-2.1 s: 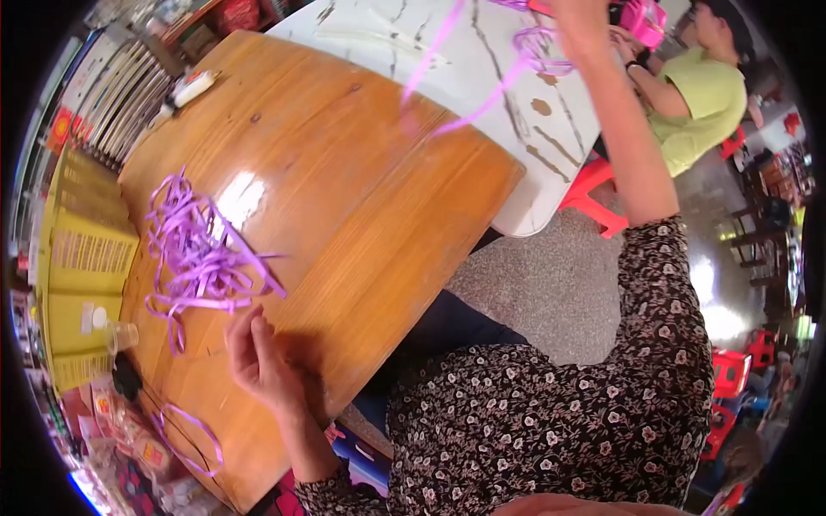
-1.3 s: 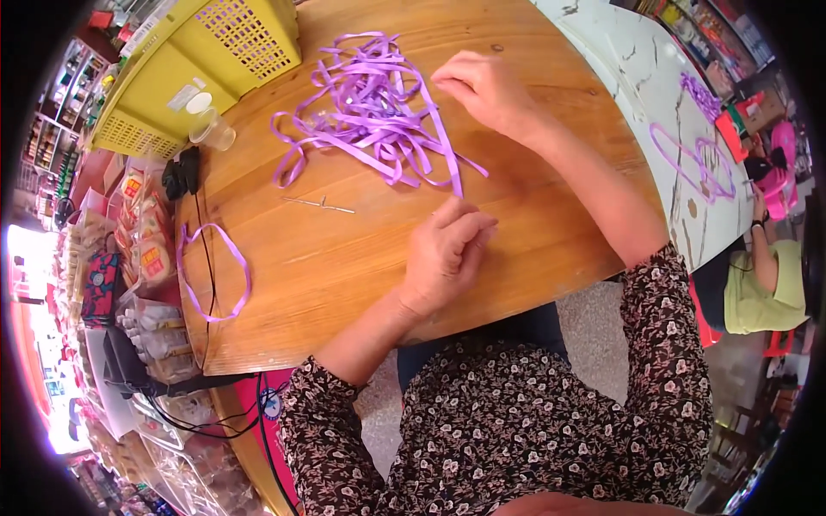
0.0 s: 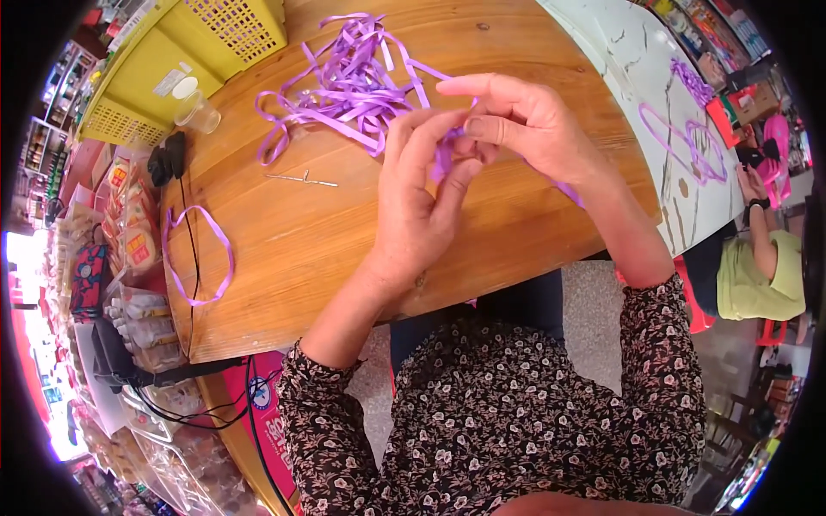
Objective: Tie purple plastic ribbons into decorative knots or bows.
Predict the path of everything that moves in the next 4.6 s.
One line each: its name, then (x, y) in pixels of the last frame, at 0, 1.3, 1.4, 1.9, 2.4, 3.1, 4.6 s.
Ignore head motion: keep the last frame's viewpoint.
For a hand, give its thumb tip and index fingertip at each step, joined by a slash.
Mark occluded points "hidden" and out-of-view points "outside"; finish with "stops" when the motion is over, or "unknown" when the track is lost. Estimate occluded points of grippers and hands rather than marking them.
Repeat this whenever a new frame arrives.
purple plastic ribbon: (454, 139) (491, 132) (489, 135) (495, 134) (492, 123) stops
left hand: (463, 158)/(453, 118) (492, 138)/(490, 135) (486, 138)/(483, 137) (482, 132)/(481, 126) (490, 139)/(487, 127) (486, 140)/(489, 134) (486, 134)/(486, 130)
right hand: (471, 130)/(443, 99) (520, 132)/(506, 117) (519, 135)/(504, 123) (531, 151)/(518, 139) (508, 140)/(492, 116) (507, 143)/(489, 123) (505, 137)/(499, 117)

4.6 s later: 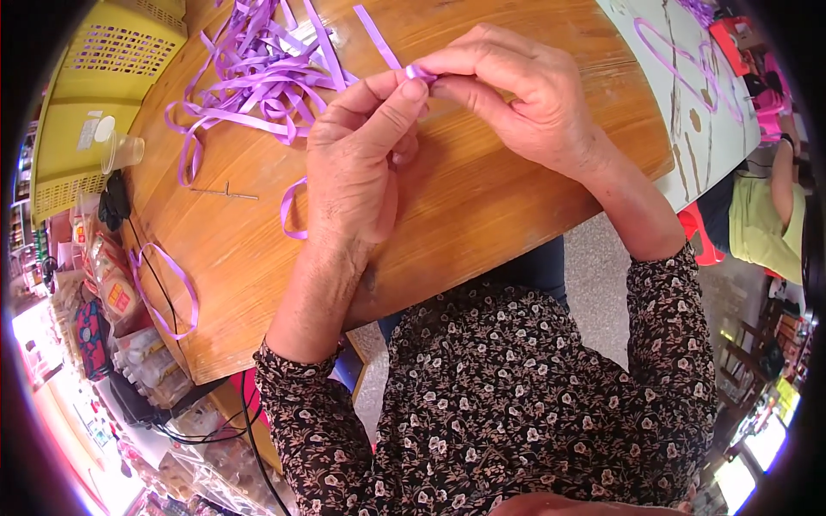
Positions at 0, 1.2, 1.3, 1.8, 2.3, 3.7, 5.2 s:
left hand: (413, 87)/(416, 79) (413, 89)/(410, 75) (412, 89)/(409, 70) (432, 105)/(420, 87) (402, 93)/(410, 83) (422, 100)/(415, 89) (410, 98)/(420, 87)
right hand: (445, 84)/(429, 59) (449, 88)/(412, 52) (445, 91)/(412, 61) (443, 96)/(419, 69) (444, 99)/(425, 71) (443, 94)/(440, 80) (446, 82)/(431, 63)

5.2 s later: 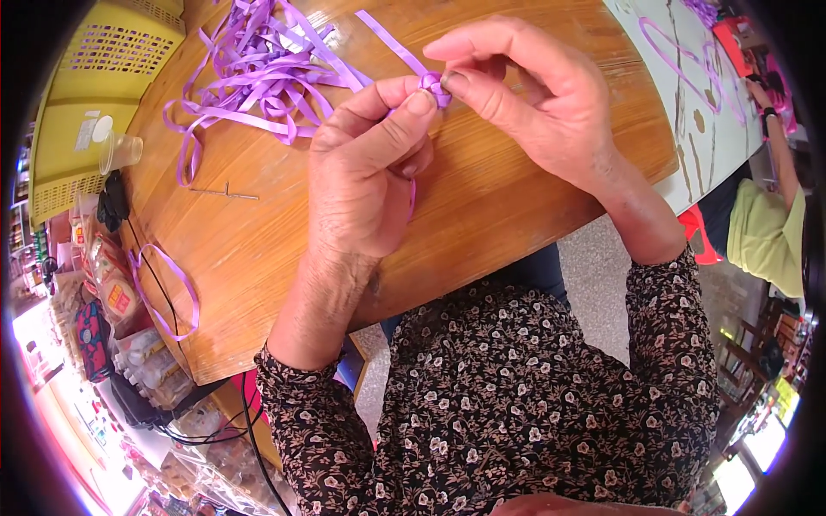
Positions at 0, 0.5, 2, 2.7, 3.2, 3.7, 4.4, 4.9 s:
purple plastic ribbon: (432, 90) (431, 91) (430, 107) (429, 121) (427, 105) (420, 101) (429, 96) (422, 105)
left hand: (418, 96)/(427, 85) (421, 99)/(427, 89) (411, 98)/(422, 97) (430, 112)/(431, 106) (402, 100)/(401, 95) (378, 89)/(380, 88) (369, 88)/(376, 91) (369, 95)/(373, 91)
right hand: (455, 80)/(439, 61) (454, 101)/(448, 81) (470, 86)/(457, 65) (461, 115)/(457, 92) (492, 81)/(503, 66) (478, 79)/(474, 50) (459, 104)/(451, 71) (448, 109)/(441, 87)

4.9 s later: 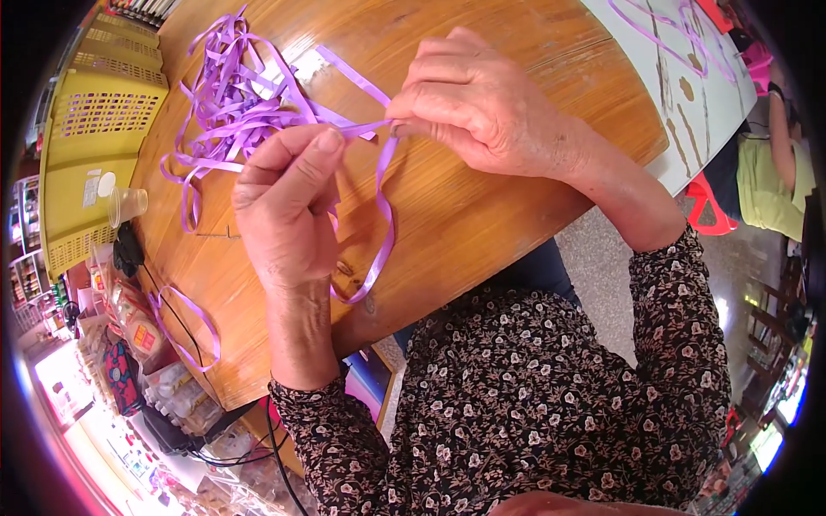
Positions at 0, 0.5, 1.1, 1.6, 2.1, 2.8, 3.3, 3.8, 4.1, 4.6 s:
purple plastic ribbon: (379, 135) (377, 117) (270, 136) (315, 115) (402, 106) (406, 113) (405, 128) (405, 120) (407, 123) (429, 146)
left hand: (327, 137)/(332, 131) (311, 129)/(316, 126) (201, 174)/(203, 173) (127, 191)/(134, 186) (285, 124)/(233, 95) (375, 128)/(356, 98) (394, 119)/(402, 111) (390, 128)/(397, 121) (385, 128)/(390, 123) (405, 133)/(403, 128)
right hand: (407, 133)/(395, 114) (411, 97)/(398, 70) (327, 228)/(290, 194) (437, 76)/(418, 79) (453, 96)/(432, 92) (471, 88)/(452, 79) (439, 123)/(399, 99) (457, 118)/(422, 90) (458, 121)/(429, 103) (459, 163)/(448, 154)

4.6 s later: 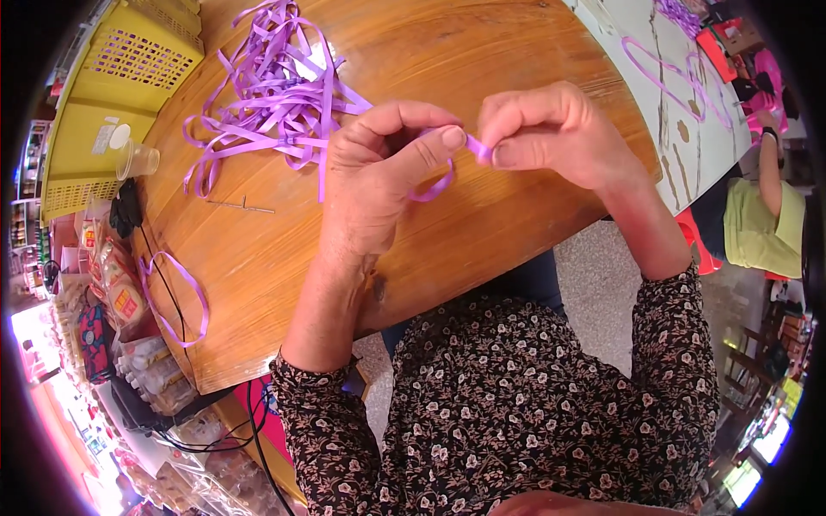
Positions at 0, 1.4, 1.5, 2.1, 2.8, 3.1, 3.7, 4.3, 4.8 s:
purple plastic ribbon: (470, 144) (438, 118) (438, 118) (427, 158) (422, 127) (424, 119) (427, 115) (434, 118) (439, 116)
left hand: (453, 129)/(451, 125) (430, 119)/(430, 107) (430, 121)/(432, 108) (426, 131)/(429, 127) (420, 113)/(416, 111) (424, 114)/(419, 109) (417, 120)/(418, 107) (427, 123)/(428, 111) (436, 128)/(432, 105)
right hand: (492, 163)/(484, 155) (455, 125)/(437, 100) (455, 125)/(435, 100) (465, 137)/(426, 116) (454, 108)/(439, 72) (438, 106)/(435, 94) (445, 103)/(441, 94) (455, 119)/(447, 104) (460, 107)/(456, 104)

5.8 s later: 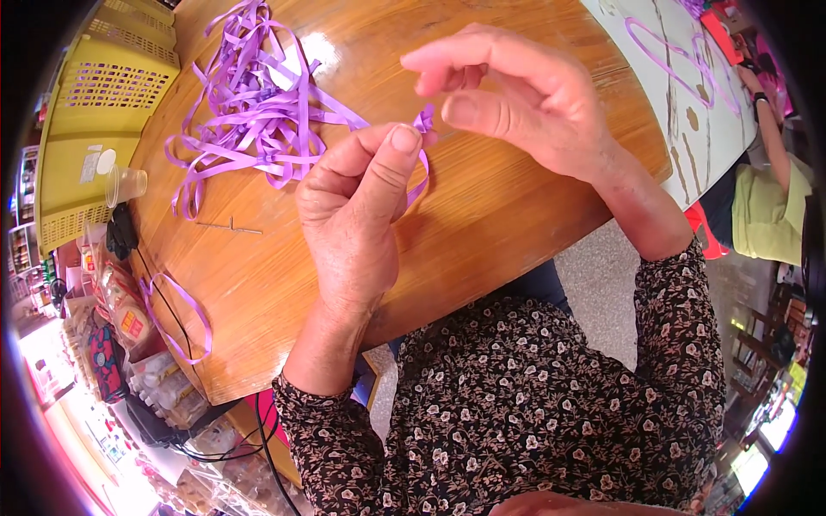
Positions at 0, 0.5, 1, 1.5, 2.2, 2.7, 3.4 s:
purple plastic ribbon: (422, 135) (428, 135) (406, 129) (419, 140) (459, 160) (398, 145) (261, 167)
left hand: (401, 139)/(417, 134) (420, 135)/(428, 140) (377, 131)/(389, 137) (398, 140)/(406, 143) (277, 135)/(262, 108) (272, 155)/(269, 137) (253, 166)/(240, 146)
right hand: (448, 110)/(422, 83) (450, 146)/(436, 118) (452, 130)/(435, 91) (451, 146)/(435, 112) (482, 52)/(469, 44) (402, 66)/(365, 47) (250, 137)/(212, 141)

